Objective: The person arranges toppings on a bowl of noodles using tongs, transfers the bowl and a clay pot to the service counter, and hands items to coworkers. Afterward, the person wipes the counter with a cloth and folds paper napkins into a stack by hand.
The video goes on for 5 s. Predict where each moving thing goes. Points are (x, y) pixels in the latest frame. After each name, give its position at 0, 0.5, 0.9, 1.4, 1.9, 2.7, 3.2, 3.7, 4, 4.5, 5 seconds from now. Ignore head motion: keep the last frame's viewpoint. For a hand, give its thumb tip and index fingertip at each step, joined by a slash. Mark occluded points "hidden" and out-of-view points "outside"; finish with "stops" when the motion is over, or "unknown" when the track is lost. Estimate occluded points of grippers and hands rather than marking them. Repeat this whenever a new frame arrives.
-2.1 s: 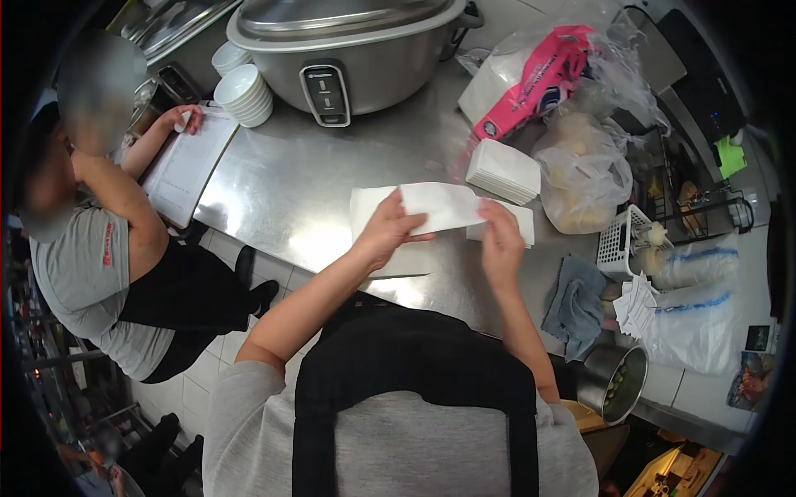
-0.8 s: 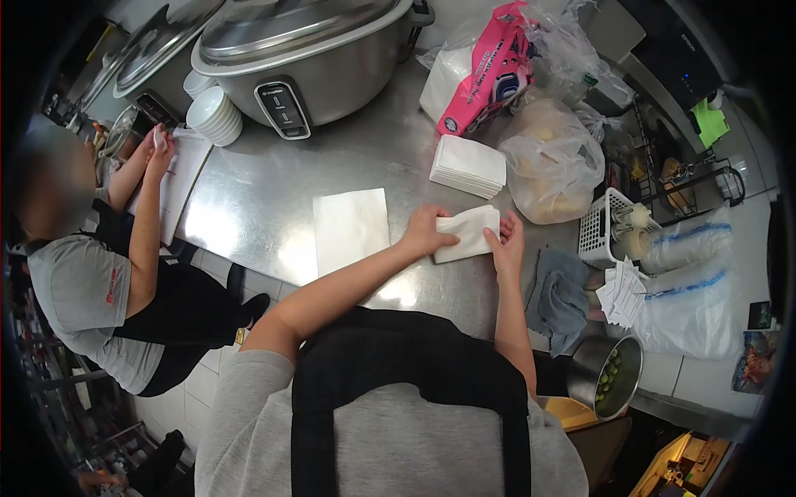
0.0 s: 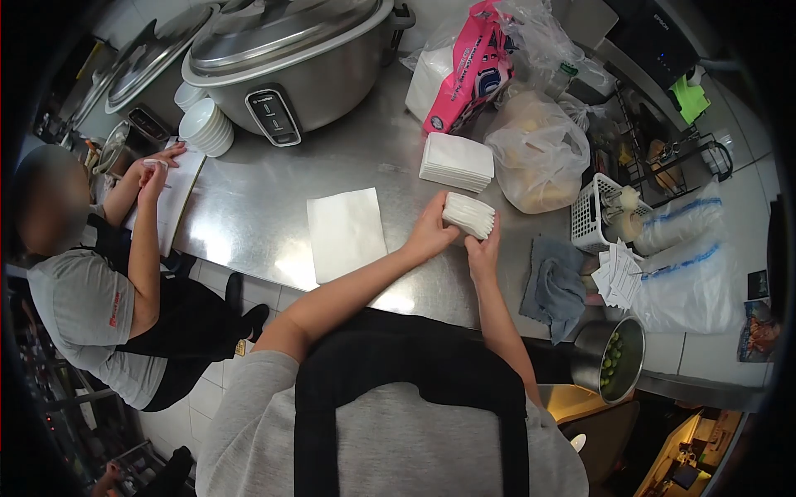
small stack of folded white napkins: (469, 216) (471, 216) (471, 226) (466, 224) (465, 223) (460, 225) (457, 226) (461, 231) (467, 182) (464, 147) hidden
left hand: (457, 225)/(459, 199) (459, 216)/(459, 191) (460, 222)/(466, 199) (448, 212)/(441, 192) (430, 192)/(429, 190) (460, 235)/(467, 201) (422, 188)/(426, 187) (450, 226)/(441, 215) (454, 169)/(446, 150) (444, 138)/(429, 123) (428, 108)/(448, 124)
right hand: (469, 232)/(479, 203) (475, 228)/(486, 196) (483, 225)/(495, 192) (488, 226)/(501, 217) (515, 213)/(502, 203) (465, 219)/(474, 198) (500, 226)/(511, 216) (475, 239)/(499, 219) (492, 184)/(507, 168) (488, 149)/(502, 144) (506, 136)/(486, 138)

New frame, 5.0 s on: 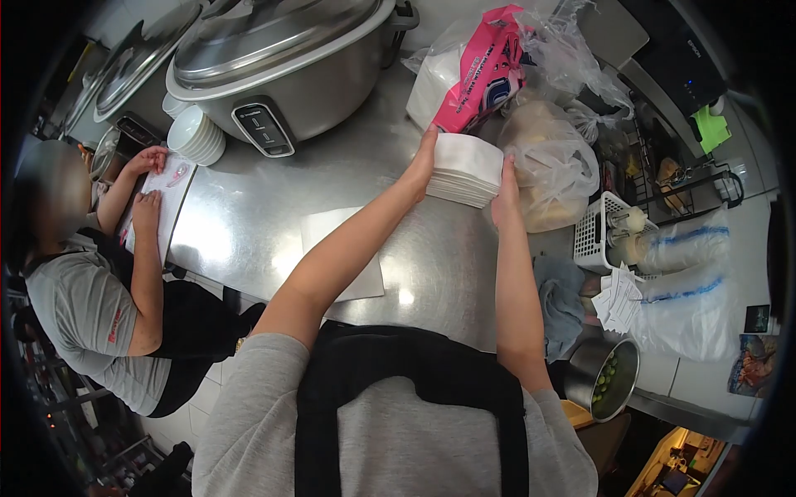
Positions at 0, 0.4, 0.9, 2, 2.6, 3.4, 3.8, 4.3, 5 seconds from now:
thick stack of folded white napkins: (466, 169) (466, 169) (466, 169) (466, 169) (458, 173) (365, 143) (352, 136) (351, 138) (361, 139)
left hand: (430, 121)/(451, 136) (439, 121)/(438, 124) (451, 189)/(473, 137) (458, 172)/(466, 143) (456, 179)/(463, 147) (359, 156)/(374, 123) (359, 142)/(353, 112) (291, 142)/(308, 153) (305, 131)/(309, 146)
right hand: (513, 153)/(492, 151) (507, 149)/(500, 153) (483, 197)/(477, 124) (464, 163)/(468, 147) (465, 166)/(471, 144) (408, 129)/(400, 133) (411, 120)/(403, 125) (399, 99)/(391, 115) (407, 107)/(399, 122)

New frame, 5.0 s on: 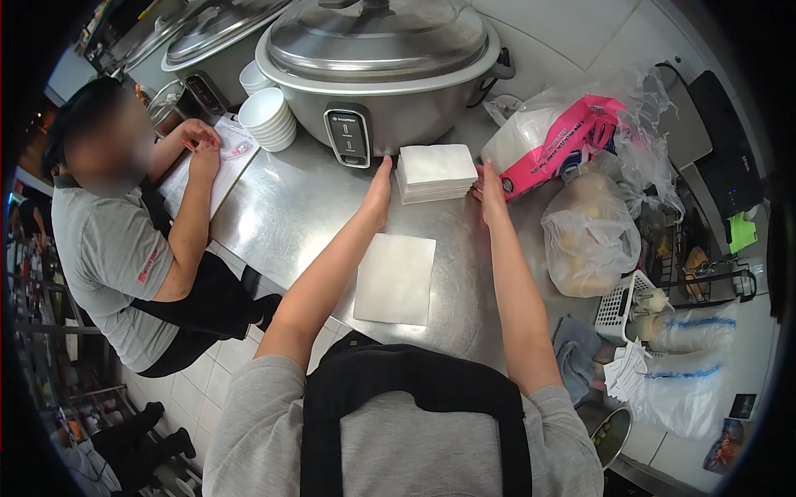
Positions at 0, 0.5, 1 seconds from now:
right hand: (486, 154)/(472, 164) (470, 136)/(453, 156) (465, 130)/(449, 145)

